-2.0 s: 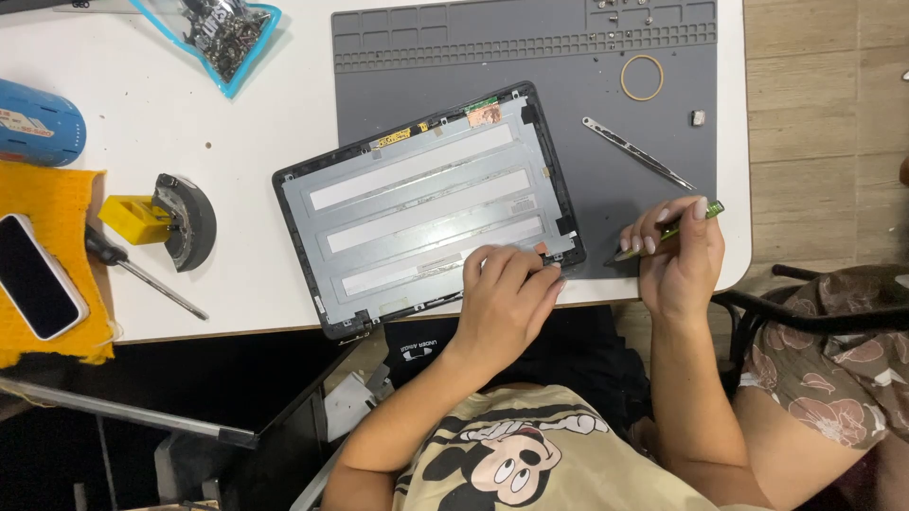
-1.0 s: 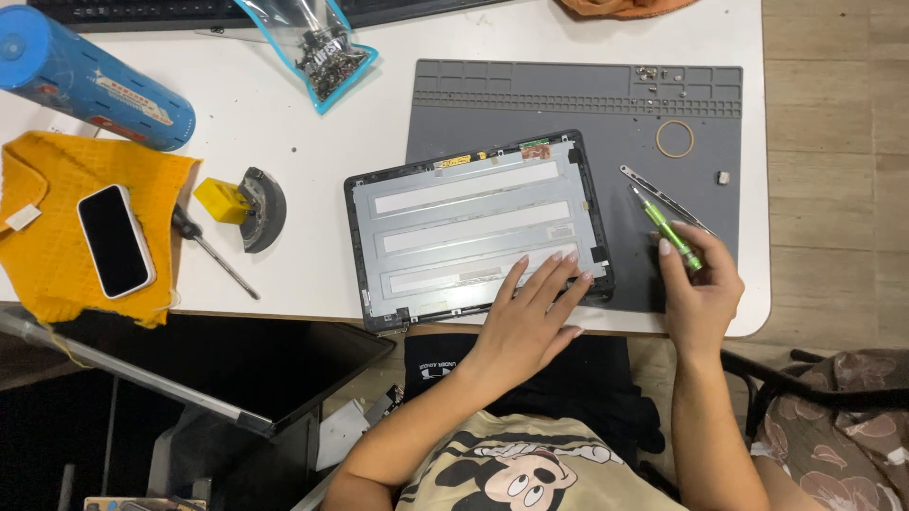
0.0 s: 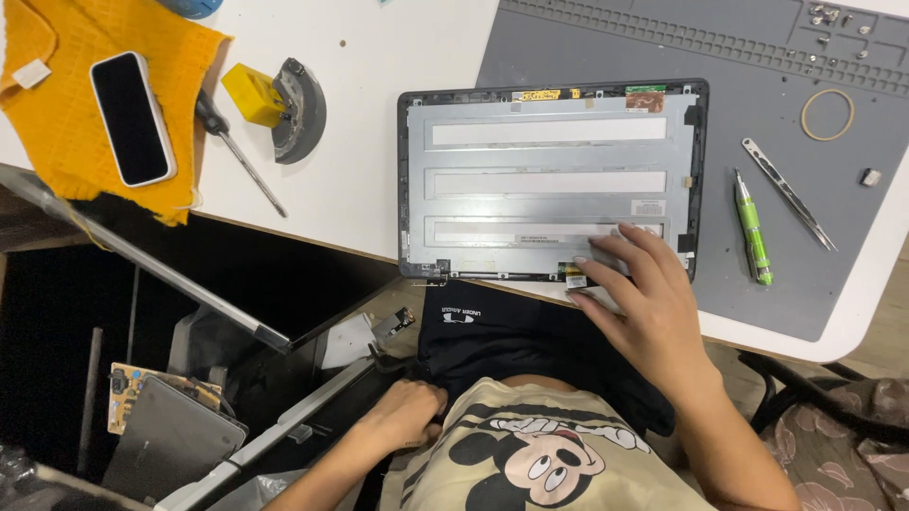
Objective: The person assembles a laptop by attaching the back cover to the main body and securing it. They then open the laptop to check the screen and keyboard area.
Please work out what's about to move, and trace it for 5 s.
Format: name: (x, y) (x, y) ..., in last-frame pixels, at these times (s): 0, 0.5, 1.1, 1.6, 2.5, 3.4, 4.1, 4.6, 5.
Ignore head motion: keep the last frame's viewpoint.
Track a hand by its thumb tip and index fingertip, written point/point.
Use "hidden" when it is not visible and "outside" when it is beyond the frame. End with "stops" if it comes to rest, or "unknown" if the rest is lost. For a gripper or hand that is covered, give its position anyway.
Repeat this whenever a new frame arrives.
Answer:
green precision screwdriver: (751, 229) (751, 229) (751, 229) (763, 240) (791, 254) hidden (772, 242) stops
tan rubber band: (827, 115) (827, 115) (827, 115) (827, 115) (827, 115) (793, 281) outside outside outside
metal tweezers: (788, 193) (788, 193) (788, 193) (788, 193) (817, 203) (804, 190) stops
left hand: (435, 430)/(434, 413) (424, 413)/(432, 408) (564, 323)/(556, 318) (640, 292)/(648, 283) (779, 179)/(789, 165) (905, 298)/outside outside outside outside
right hand: (573, 291)/(583, 263) (589, 269)/(582, 267) (639, 296)/(637, 275) (765, 260)/(791, 254) (814, 272)/(819, 280) (824, 302)/(809, 290) outside outside outside/(908, 413)

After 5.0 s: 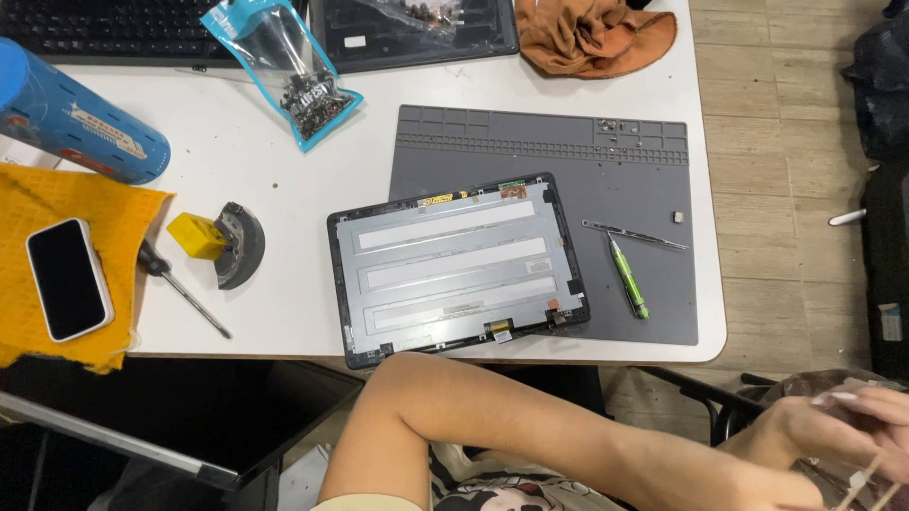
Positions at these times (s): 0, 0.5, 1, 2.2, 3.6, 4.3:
green precision screwdriver: (626, 277) (626, 277) (626, 277) (626, 277) (618, 260) (622, 273)
tan rubber band: (861, 480) (621, 209) (618, 193) stops
left hand: (869, 462)/(846, 465) (617, 217)/(610, 219) (511, 233)/(526, 217) (516, 380)/(565, 301) (320, 289)/(317, 285) (378, 239)/(336, 230)
right hand: (747, 359)/(720, 380) (673, 312)/(654, 349) (690, 314)/(686, 314) (556, 393)/(540, 308) (615, 281)/(596, 290) (618, 292)/(591, 311)

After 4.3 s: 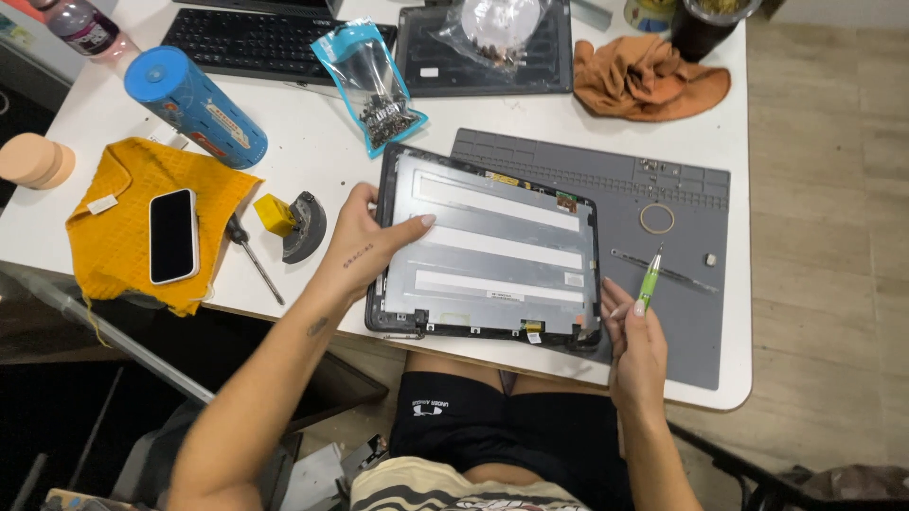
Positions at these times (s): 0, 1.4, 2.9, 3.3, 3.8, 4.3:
laptop body with exposed silver screen backing: (489, 251) (502, 234) (398, 305) (449, 281) (447, 289) (515, 245)
green precision screwdriver: (648, 282) (587, 282) (620, 273) stops
left hand: (430, 214)/(397, 204) (446, 219)/(411, 169) (372, 225)/(399, 206) (414, 198)/(443, 172) (403, 171)/(439, 135) (488, 169)/(469, 183)
right hand: (642, 301)/(615, 318) (602, 294)/(591, 273) (495, 370)/(505, 359) (486, 347)/(484, 340) (498, 387)/(498, 348) (521, 367)/(503, 361)

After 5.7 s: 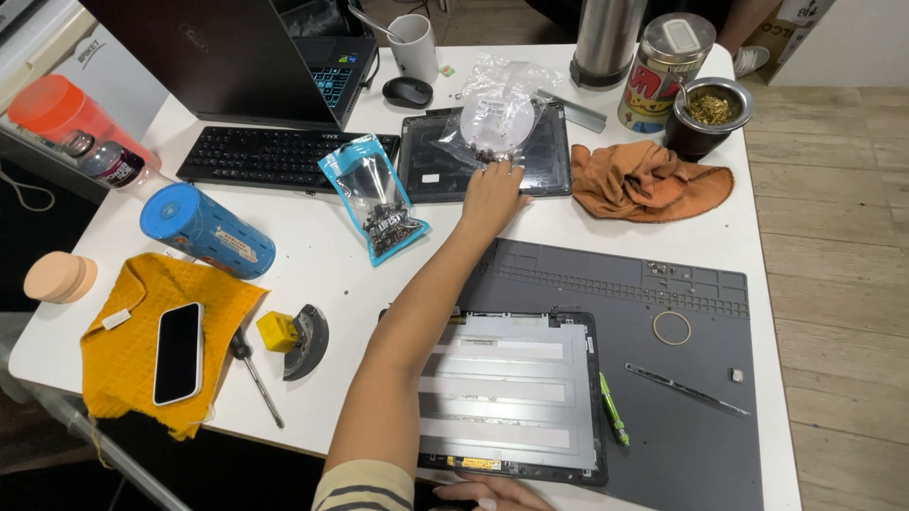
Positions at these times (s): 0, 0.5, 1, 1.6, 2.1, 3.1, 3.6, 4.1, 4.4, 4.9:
dark gray Conectar Igualdad laptop cover: (484, 152) (488, 150) (478, 182) (451, 209) (417, 227) (409, 416) (479, 456) (474, 421) (480, 404) (482, 400)
clear plastic bag of small parts: (497, 116) (497, 116) (497, 116) (517, 147) (580, 104) (538, 205) stops
left hand: (529, 199)/(515, 176) (507, 194)/(514, 190) (464, 224)/(459, 224) (437, 254)/(426, 258) (411, 257)/(400, 262) (334, 382)/(331, 381) (346, 407)/(351, 436) (374, 407)/(359, 437) (381, 405)/(373, 429) (379, 402)/(371, 433)

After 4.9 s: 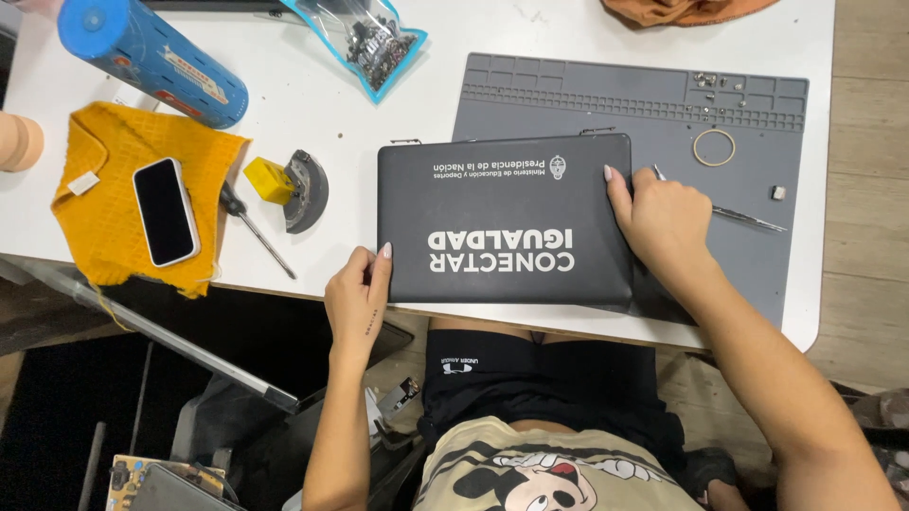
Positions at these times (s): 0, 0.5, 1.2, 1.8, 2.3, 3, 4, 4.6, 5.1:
laptop body with exposed silver screen backing: (497, 243) (497, 243) (497, 243) hidden hidden (498, 213) (528, 218) (574, 252) (565, 264)
dark gray Conectar Igualdad laptop cover: (506, 221) (505, 220) (550, 251) (506, 235) (505, 223) (500, 222) (528, 252) (568, 277) (559, 285)
left hand: (385, 248)/(380, 281) (388, 244)/(380, 278) (370, 319)/(353, 314) (382, 251)/(363, 287) (389, 228)/(373, 244) (389, 216)/(378, 238) (387, 259)/(353, 216) (381, 298)/(352, 261) (383, 311)/(358, 263)
right hand: (609, 177)/(642, 203) (608, 180)/(638, 207) (682, 253)/(714, 255) (606, 194)/(642, 230) (603, 191)/(635, 209) (616, 167)/(620, 198) (695, 232)/(688, 200) (714, 285)/(705, 237) (718, 277)/(699, 236)

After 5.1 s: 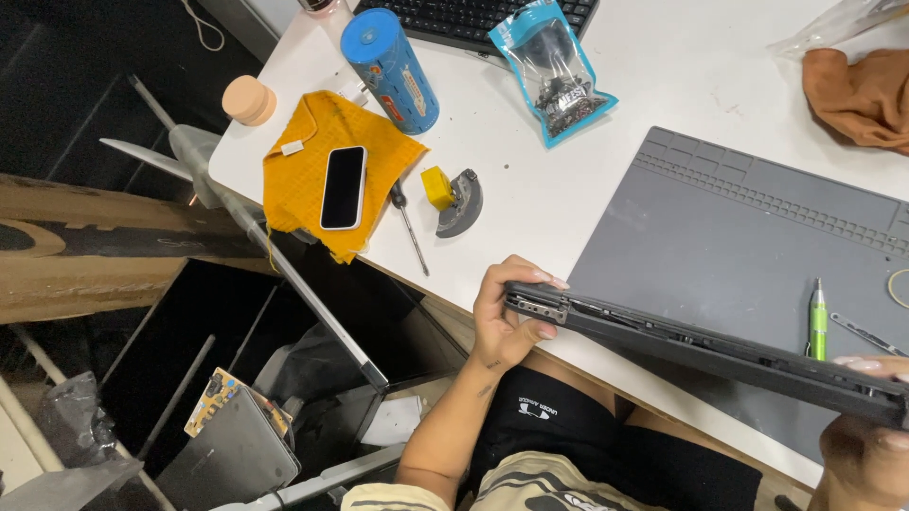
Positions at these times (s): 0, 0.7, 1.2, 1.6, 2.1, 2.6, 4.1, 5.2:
laptop body with exposed silver screen backing: (710, 348) (677, 342) (663, 320) (731, 333) (753, 339) (770, 328) (783, 337) (745, 347)
dark gray Conectar Igualdad laptop cover: (710, 366) (688, 359) (682, 343) (738, 358) (717, 367) (719, 352) (743, 358) (729, 371)
left hand: (551, 329)/(536, 280) (560, 326)/(545, 286) (586, 320)/(553, 269) (588, 322)/(557, 275) (582, 337)/(548, 288) (587, 325)/(556, 272) (597, 322)/(565, 280) (719, 362)/(690, 327)

